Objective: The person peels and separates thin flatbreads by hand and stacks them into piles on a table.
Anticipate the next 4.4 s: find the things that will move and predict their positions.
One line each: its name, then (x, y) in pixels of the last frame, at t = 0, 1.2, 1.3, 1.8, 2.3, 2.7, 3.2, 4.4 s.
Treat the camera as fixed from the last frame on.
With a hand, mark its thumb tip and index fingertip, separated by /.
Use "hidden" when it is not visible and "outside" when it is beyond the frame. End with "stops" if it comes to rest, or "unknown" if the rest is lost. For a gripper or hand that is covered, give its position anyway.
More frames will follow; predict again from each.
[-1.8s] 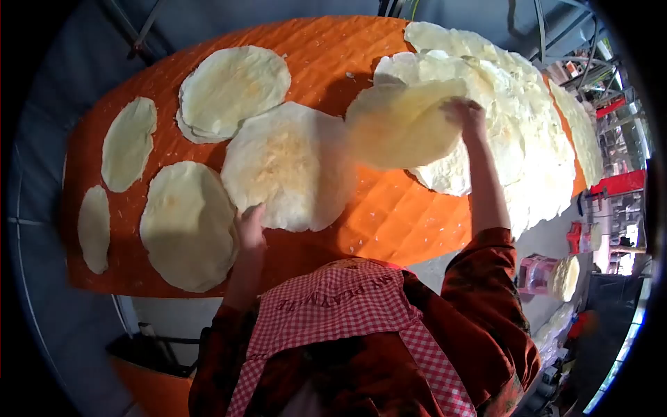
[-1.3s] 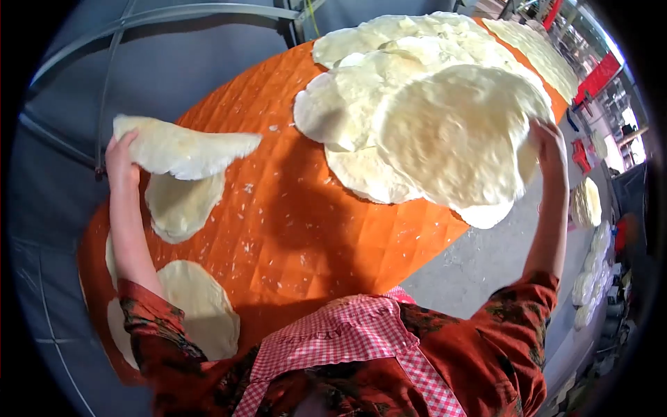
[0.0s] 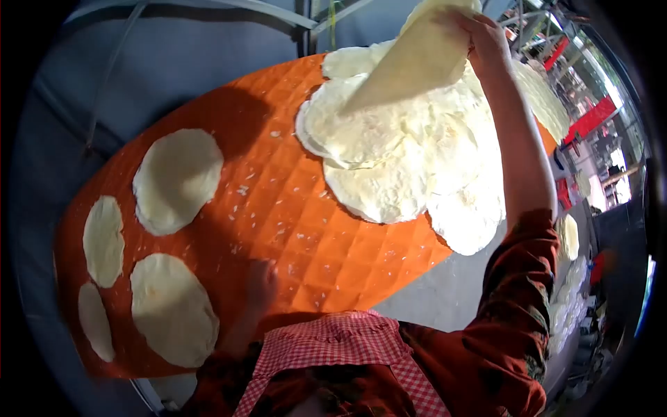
thin round flatbread: (178, 179) (138, 189) (101, 199) (198, 281) (207, 280) (216, 274) (211, 278) (296, 179)
thin round flatbread: hidden hidden hidden hidden (225, 289) (204, 279) (204, 283) (222, 281)
left hand: (276, 270)/(272, 263) (235, 322)/(233, 319) (236, 315)/(238, 314) (180, 323)/(180, 302) (190, 326)/(201, 306) (206, 322)/(213, 307) (196, 321)/(208, 308) (202, 342)/(191, 335)
right hand: (457, 10)/(454, 13) (141, 150)/(142, 142) (102, 177)/(99, 169) (245, 319)/(225, 296) (209, 284)/(201, 278) (228, 321)/(221, 315) (217, 327)/(210, 313) (353, 163)/(360, 160)

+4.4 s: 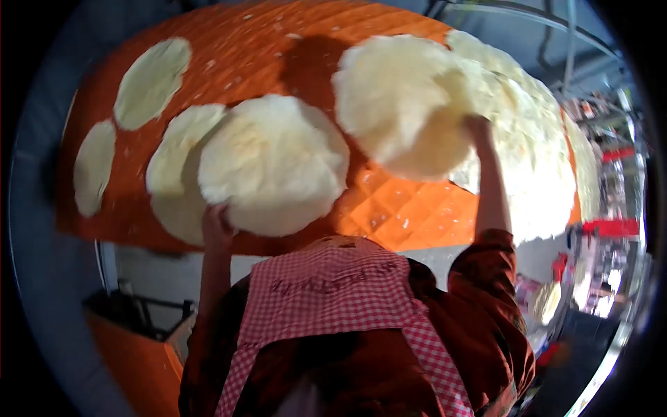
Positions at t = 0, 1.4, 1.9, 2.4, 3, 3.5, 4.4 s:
thin round flatbread: (404, 106) (419, 122) (419, 122) (419, 122) hidden hidden hidden
thin round flatbread: (273, 165) (471, 197) (471, 197) (471, 197) (471, 197) (471, 197) hidden
thin round flatbread: (182, 175) (182, 175) (182, 175) (194, 170) (440, 116) (501, 61) hidden
thin round flatbread: hidden hidden hidden hidden (210, 167) (212, 167) (222, 146)
left hand: (232, 216)/(225, 203) (262, 269)/(265, 267) (217, 268)/(221, 264) (209, 212)/(203, 196) (225, 207)/(225, 201) (228, 208)/(225, 204) (200, 182)/(209, 177)
right hand: (460, 121)/(465, 122) (445, 225)/(443, 220) (256, 193)/(257, 193) (229, 184)/(233, 177) (442, 95)/(442, 92) (527, 112)/(524, 104) (244, 90)/(243, 85)

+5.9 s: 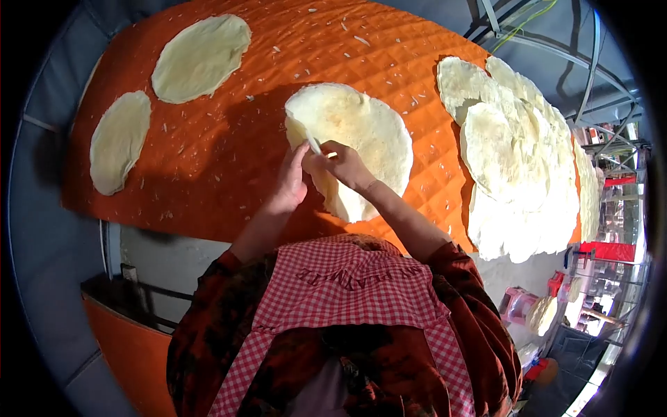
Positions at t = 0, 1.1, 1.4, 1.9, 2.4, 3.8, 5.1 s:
thin round flatbread: (351, 146) (389, 128) (434, 49) (491, 45) (505, 50) hidden hidden
thin round flatbread: hidden (317, 182) (287, 155) (295, 155) (343, 107) hidden hidden
thin round flatbread: (201, 58) (201, 58) (201, 58) (201, 58) (201, 58) (196, 52) (254, 134)
left hand: (303, 143)/(305, 138) (300, 161)/(303, 156) (235, 180)/(232, 169) (252, 203)/(249, 190) (266, 132)/(280, 126) (277, 156)/(269, 149) (219, 147)/(232, 139)
right hand: (316, 158)/(321, 155) (345, 142)/(342, 144) (440, 18)/(438, 17) (483, 79)/(484, 82) (317, 110)/(313, 107) (230, 28)/(234, 28) (236, 152)/(235, 149)

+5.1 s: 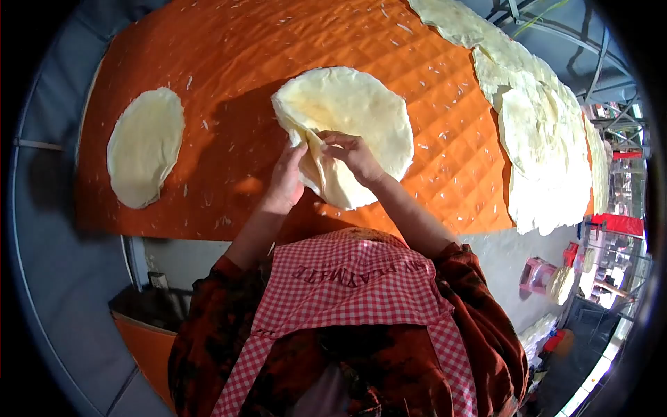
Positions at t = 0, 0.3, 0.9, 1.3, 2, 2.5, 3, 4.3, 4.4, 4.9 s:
thin round flatbread: (346, 130) (345, 134) (347, 131) (467, 121) (490, 186) (489, 196) stops
thin round flatbread: hidden hidden hidden (313, 147) (313, 159) (308, 158) (299, 158) (473, 80) (484, 102) (482, 113)
thin round flatbread: hidden hidden hidden hidden hidden hidden hidden (280, 173) (291, 176) (336, 119)
left hand: (303, 144)/(311, 134) (302, 147)/(310, 138) (305, 161)/(304, 149) (257, 164)/(261, 158) (237, 194)/(261, 182) (248, 178)/(270, 168) (286, 212)/(274, 183) (247, 205)/(239, 195) (254, 210)/(247, 201) (288, 127)/(298, 121)
right hand: (325, 149)/(320, 145) (329, 152)/(326, 153) (313, 175)/(317, 164) (513, 153)/(505, 149) (511, 236)/(511, 233) (308, 222)/(305, 189) (309, 216)/(303, 195) (518, 125)/(518, 125) (512, 147)/(511, 147) (325, 148)/(324, 131)

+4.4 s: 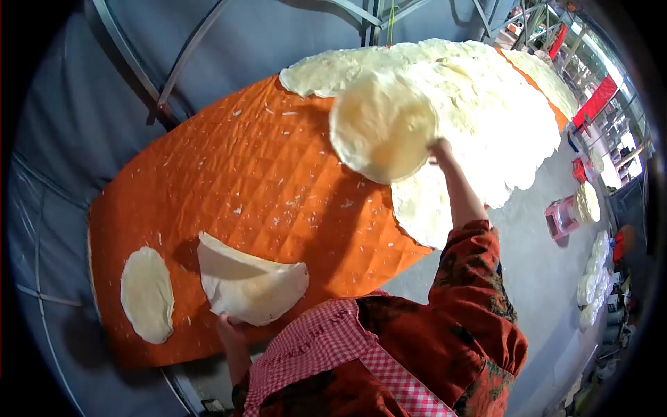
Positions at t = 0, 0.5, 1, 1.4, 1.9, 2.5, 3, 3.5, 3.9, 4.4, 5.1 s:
thin round flatbread: (382, 127) (379, 141) (379, 141) hidden hidden hidden hidden hidden hidden hidden hidden
thin round flatbread: (251, 284) (242, 234) (330, 68) hidden hidden hidden hidden hidden hidden hidden hidden
thin round flatbread: (147, 294) (147, 294) (147, 294) (147, 294) (135, 285) (238, 264) (212, 273) (188, 262) (220, 282) (225, 284) (220, 292)
thin round flatbread: hidden hidden hidden hidden hidden hidden hidden hidden hidden (214, 278) (271, 207)
left hand: (235, 318)/(227, 314) (204, 258)/(210, 251) (241, 277)/(232, 276) (180, 294)/(165, 289) (144, 290)/(142, 286) (217, 302)/(219, 294) (172, 301)/(180, 287) (165, 301)/(180, 278) (200, 319)/(210, 302) (232, 320)/(231, 312) (192, 339)/(197, 322)
right hand: (427, 146)/(428, 146) (244, 258)/(239, 246) (368, 94)/(369, 96) (294, 242)/(293, 243) (298, 253)/(298, 254) (311, 245)/(312, 244) (264, 290)/(245, 281) (213, 245)/(204, 245) (234, 333)/(222, 312) (233, 311)/(231, 306) (292, 189)/(292, 191)

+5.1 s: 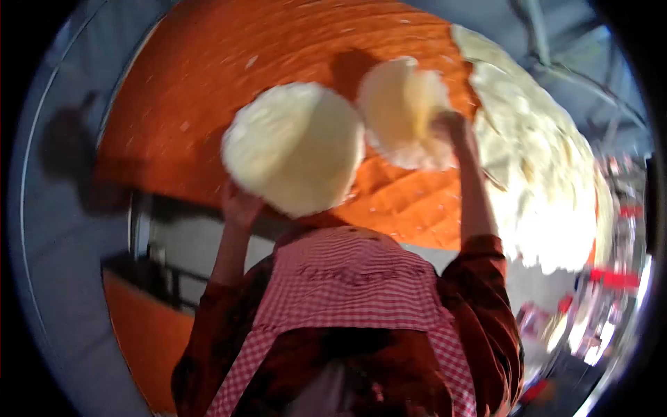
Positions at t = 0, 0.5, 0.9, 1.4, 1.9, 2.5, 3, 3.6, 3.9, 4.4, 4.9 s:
thin round flatbread: (294, 148) (287, 139) (289, 142) (268, 143) (269, 142) (269, 118) (438, 153) (438, 153) (438, 153) hidden hidden
thin round flatbread: hidden (294, 133) (295, 134) (417, 87) (472, 115) (472, 115) (472, 115) (472, 115) hidden hidden hidden
left hand: (229, 177)/(248, 162) (247, 167)/(255, 153) (259, 177)/(261, 167) (223, 180)/(226, 174) (228, 178)/(233, 167) (221, 173)/(232, 162) (255, 165)/(265, 159) (458, 203)/(459, 194) (492, 205)/(487, 190) unknown
right hand: (440, 118)/(435, 119) (276, 169)/(277, 166) (262, 174)/(273, 172) (475, 107)/(472, 108) (403, 163)/(401, 161) (285, 117)/(285, 119) (427, 218)/(424, 216) (431, 291)/(426, 289) (452, 319)/(449, 318) unknown

